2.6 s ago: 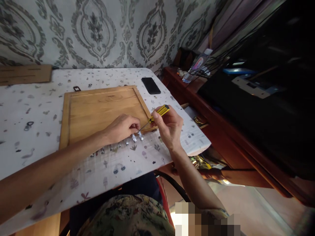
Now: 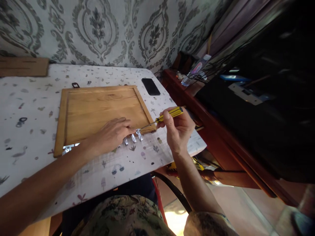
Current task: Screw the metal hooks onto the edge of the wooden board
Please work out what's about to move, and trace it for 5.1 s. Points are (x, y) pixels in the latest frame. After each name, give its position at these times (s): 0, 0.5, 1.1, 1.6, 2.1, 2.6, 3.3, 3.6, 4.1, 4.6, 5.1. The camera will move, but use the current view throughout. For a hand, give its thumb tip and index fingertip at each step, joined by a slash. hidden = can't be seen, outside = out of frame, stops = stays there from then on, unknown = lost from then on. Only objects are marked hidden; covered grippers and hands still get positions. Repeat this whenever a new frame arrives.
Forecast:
yellow and black screwdriver: (166, 116) (166, 121) (147, 137) (151, 137) (152, 128) (152, 128) (149, 134) (149, 136) (148, 136) (149, 134) (168, 118)
right hand: (164, 112)/(163, 115) (159, 111)/(160, 123) (143, 138)/(141, 138) (145, 137)/(144, 140) (138, 129)/(139, 131) (139, 131)/(141, 132) (143, 133)/(141, 136) (146, 135)/(139, 135) (143, 135)/(140, 137) (143, 133)/(140, 136) (157, 119)/(154, 125)

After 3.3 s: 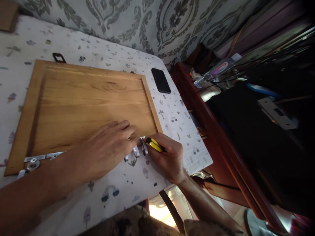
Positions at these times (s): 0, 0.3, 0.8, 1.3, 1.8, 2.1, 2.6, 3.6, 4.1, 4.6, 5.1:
yellow and black screwdriver: (156, 146) (155, 149) (154, 148) (155, 146) (194, 136) (171, 149) (207, 193) (182, 197) (173, 201) (170, 198) (168, 195)
left hand: (126, 144)/(133, 145) (127, 145)/(134, 145) (125, 141)/(132, 145) (127, 141)/(133, 146) (127, 139)/(134, 145) (129, 140)/(130, 149) (127, 139)/(132, 145) (127, 138)/(132, 146) (126, 140)/(131, 148) stops
right hand: (146, 142)/(144, 146) (150, 144)/(142, 145) (147, 144)/(143, 148) (148, 143)/(143, 147) (178, 136)/(168, 139) (156, 144)/(156, 151) (214, 206)/(182, 175) (172, 199)/(170, 176) (162, 205)/(158, 184) (160, 195)/(156, 182) (159, 186)/(155, 182)

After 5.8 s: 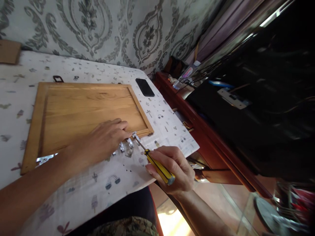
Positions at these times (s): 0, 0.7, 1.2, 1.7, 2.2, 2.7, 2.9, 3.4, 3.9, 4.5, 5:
yellow and black screwdriver: (156, 164) (154, 158) (149, 137) (153, 124) (155, 116) (158, 116) (158, 115) (157, 113) (158, 113) (154, 112) (150, 111)
right hand: (149, 160)/(146, 157) (147, 154)/(144, 151) (134, 135)/(140, 138) (138, 122)/(146, 129) (145, 109)/(148, 116) (162, 107)/(157, 111) (160, 106)/(161, 112) (161, 105)/(163, 108) (164, 102)/(160, 102) (164, 98)/(157, 98) (157, 96)/(148, 94)

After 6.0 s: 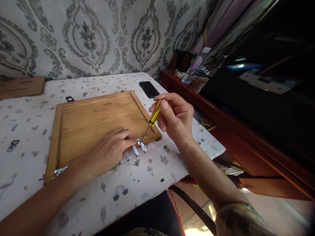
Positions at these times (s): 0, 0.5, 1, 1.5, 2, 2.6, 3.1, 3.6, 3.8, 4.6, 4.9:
yellow and black screwdriver: (154, 116) (154, 117) (143, 120) (144, 120) (145, 119) (151, 117) (152, 117) (152, 117) stops
right hand: (160, 101)/(154, 100) (160, 104)/(153, 102) (143, 109)/(141, 105) (147, 108)/(137, 103) (148, 108)/(139, 102) (158, 106)/(148, 103) (155, 107)/(154, 104) (156, 105)/(151, 102) (155, 107)/(157, 105) (154, 115)/(153, 108) (155, 108)/(152, 106)

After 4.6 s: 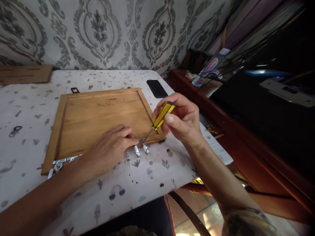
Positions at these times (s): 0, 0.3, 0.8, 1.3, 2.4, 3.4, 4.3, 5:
yellow and black screwdriver: (160, 118) (162, 116) (159, 117) (158, 122) (154, 121) (174, 124) (169, 126) (164, 127)
right hand: (163, 115)/(162, 108) (165, 108)/(161, 106) (161, 111)/(158, 108) (155, 121)/(157, 115) (144, 120)/(150, 114) (161, 124)/(166, 124) (162, 125)/(167, 125) (146, 130)/(165, 126)

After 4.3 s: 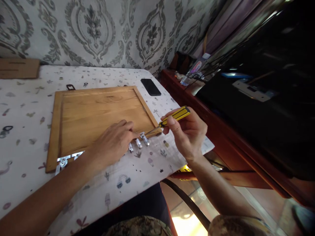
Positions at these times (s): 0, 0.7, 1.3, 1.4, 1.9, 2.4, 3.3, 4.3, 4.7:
yellow and black screwdriver: (170, 118) (166, 119) (167, 119) (166, 118) (164, 120) stops
right hand: (166, 117)/(168, 118) (152, 122)/(166, 119) (155, 115)/(167, 120) (155, 116)/(166, 118) (162, 117)/(168, 118) (164, 117)/(164, 114) (158, 113)/(163, 114) (164, 119)/(157, 109) (161, 115)/(162, 114)

